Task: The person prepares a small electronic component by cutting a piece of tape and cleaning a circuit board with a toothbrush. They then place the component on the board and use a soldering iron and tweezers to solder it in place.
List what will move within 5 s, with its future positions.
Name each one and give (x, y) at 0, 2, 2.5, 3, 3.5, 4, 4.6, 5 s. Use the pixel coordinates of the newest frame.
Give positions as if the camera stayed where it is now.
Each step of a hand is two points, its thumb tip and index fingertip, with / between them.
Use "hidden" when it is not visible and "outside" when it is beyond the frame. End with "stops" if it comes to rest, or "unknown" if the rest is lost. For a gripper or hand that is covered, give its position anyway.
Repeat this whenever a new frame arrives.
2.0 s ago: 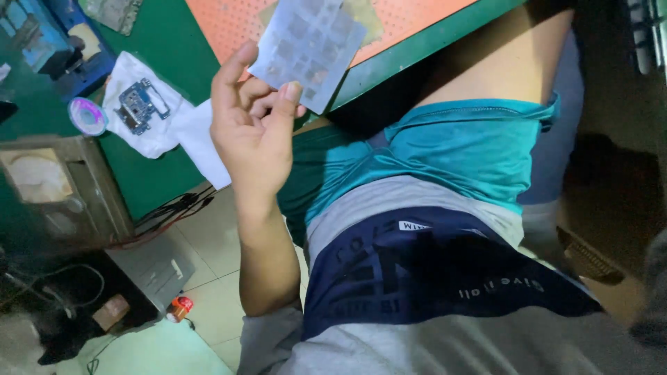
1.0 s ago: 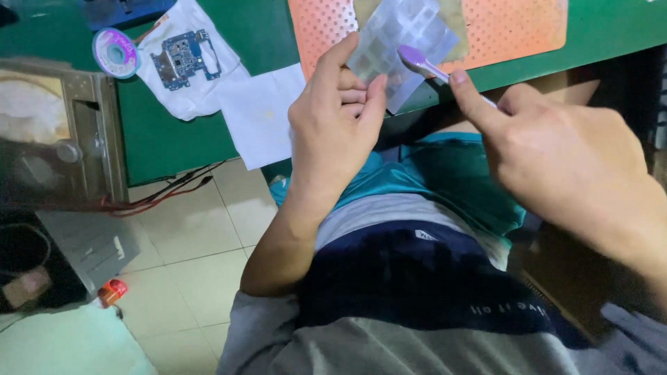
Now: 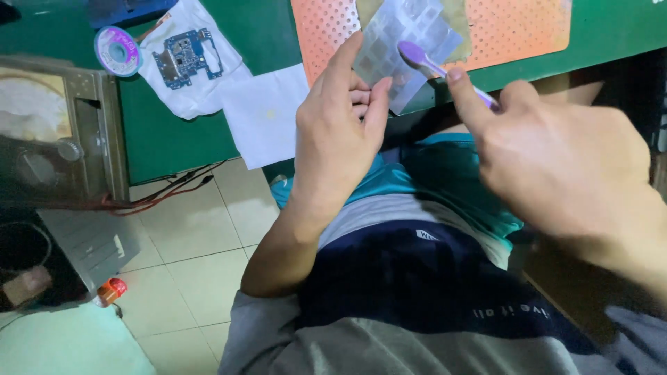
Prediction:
metal reballing stencil: (406, 47) (442, 17) (428, 23) (419, 27) (393, 24) (404, 24) (332, 10) (347, 32)
purple and white toothbrush: (474, 92) hidden outside stops
crumpled white tissue: hidden outside outside outside (382, 31) (415, 40) hidden (462, 27)
left hand: (384, 83)/(356, 37) (397, 74)/(371, 29) (394, 68)/(371, 26) (394, 65)/(368, 22) (381, 75)/(357, 35) (382, 75)/(359, 36) (326, 90)/(302, 100) (343, 102)/(340, 116)

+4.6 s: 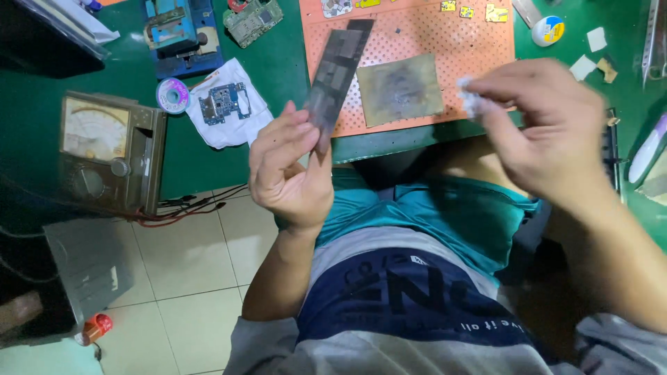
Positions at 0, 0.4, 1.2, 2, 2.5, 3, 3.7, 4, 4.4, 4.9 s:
metal reballing stencil: (336, 83) (345, 96) (372, 110) (419, 115) (418, 140) (428, 168) (416, 141) (429, 132) (417, 137) (413, 122)
crumpled white tissue: (472, 100) (406, 98) (370, 71) (405, 157) (447, 180) (633, 144) (499, 144) (454, 182) (499, 137) outside
left hand: (329, 132)/(312, 137) (341, 141)/(338, 150) (380, 140)/(387, 141) (393, 172)/(394, 178) (394, 194)/(402, 201) (392, 211)/(395, 221) (391, 177)/(366, 176) (390, 171)/(366, 173) (388, 172)/(364, 176) (373, 152)/(343, 153)
right hand: (477, 97)/(470, 89) (406, 113)/(399, 108) (396, 82)/(383, 82) (420, 163)/(406, 145) (436, 181)/(416, 162) (576, 105)/(590, 99) (447, 166)/(433, 147) (435, 173)/(421, 159) (443, 161)/(433, 148) outside/(661, 75)

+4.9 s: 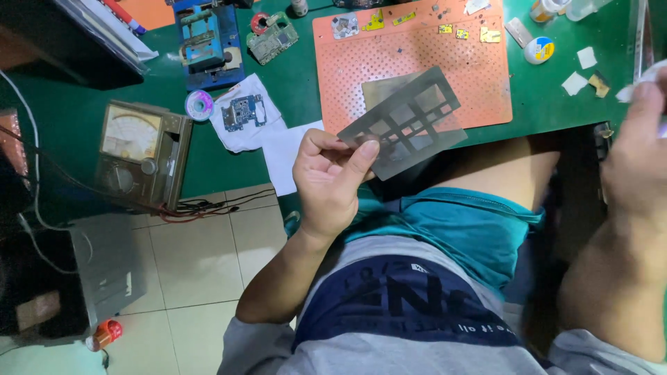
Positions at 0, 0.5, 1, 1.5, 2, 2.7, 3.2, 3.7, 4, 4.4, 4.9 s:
metal reballing stencil: (404, 123) (470, 173) (424, 212) (443, 204) (451, 207) (453, 149) (387, 158) (365, 159) (322, 139) (293, 141) (295, 141)
square white cloth: (283, 158) (283, 158) (283, 158) (297, 165) (372, 99) (403, 97) (398, 103) stops
left hand: (369, 149)/(343, 150) (430, 184)/(410, 167) (398, 220)/(394, 208) (277, 182)/(298, 174) (349, 121)/(365, 107) (387, 125)/(387, 98) (370, 167)/(354, 110) (352, 172)/(337, 117) (311, 156)/(275, 103) (285, 159)/(243, 117) (289, 159)/(250, 127)
right hand: (648, 85)/(632, 84) (610, 140)/(616, 119) (455, 214)/(455, 207) (468, 210)/(469, 204) (480, 216)/(482, 209) (485, 181)/(493, 162) (459, 139)/(468, 105) (401, 44)/(397, 41) (401, 44)/(409, 48) (398, 90)/(405, 94) (417, 106)/(414, 106)

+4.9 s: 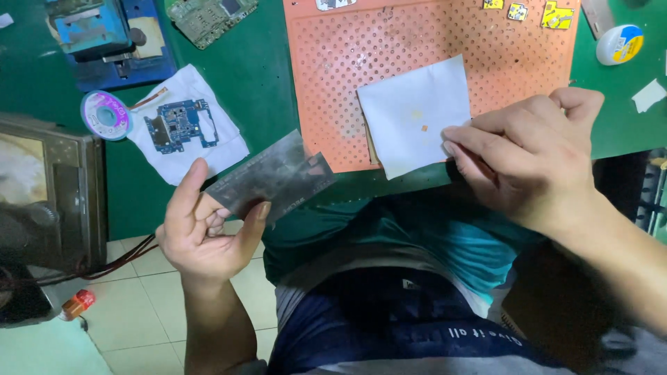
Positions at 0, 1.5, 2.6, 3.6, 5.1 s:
metal reballing stencil: (271, 179) (196, 167) (183, 164) stops
square white cloth: (416, 116) (416, 116) (270, 156) (247, 148) (247, 148)
left hand: (264, 204)/(198, 167) (171, 203)/(119, 182) (224, 167)/(225, 154) (427, 134)/(425, 140) (438, 170)/(423, 148)
right hand: (451, 138)/(448, 138) (476, 153)/(492, 169) (466, 133)/(467, 136) outside unknown

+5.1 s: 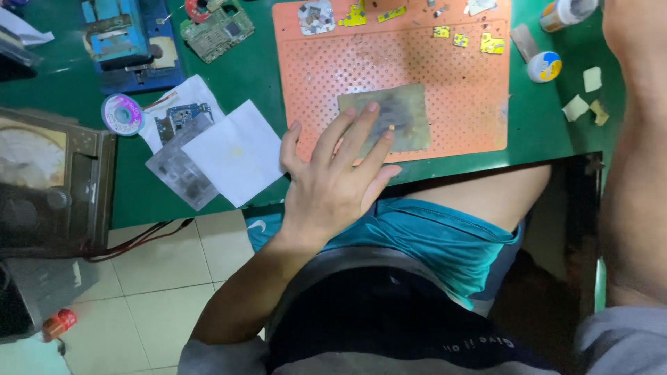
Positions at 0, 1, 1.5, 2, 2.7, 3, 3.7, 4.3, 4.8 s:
small needle-tip flux bottle: hidden hidden (403, 119) (452, 126) (437, 124) (436, 123) (466, 142) outside outside

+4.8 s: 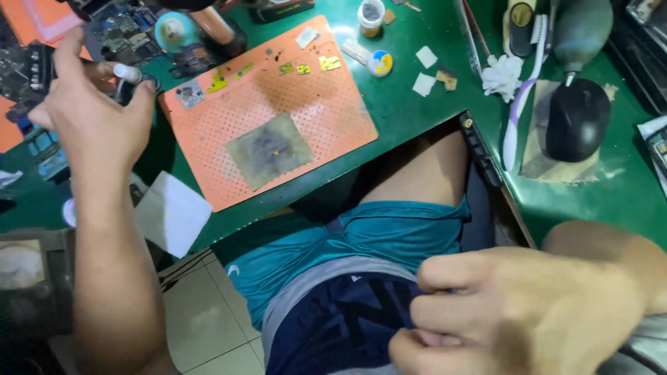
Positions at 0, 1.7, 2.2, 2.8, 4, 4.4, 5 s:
small needle-tip flux bottle: (126, 83) (27, 86) hidden hidden hidden hidden hidden
metal tweezers: (468, 40) (249, 205) (242, 203) (242, 186) (261, 208) (271, 227) (273, 227)
green-handled soldering iron: hidden hidden hidden (390, 132) (362, 139) (325, 161) (309, 159)
left hand: (148, 85)/(82, 36) (217, 230)/(202, 215) (203, 211)/(192, 196) (208, 191)/(197, 178) (220, 168)/(206, 160) (229, 171)/(208, 164) (232, 171)/(210, 165)

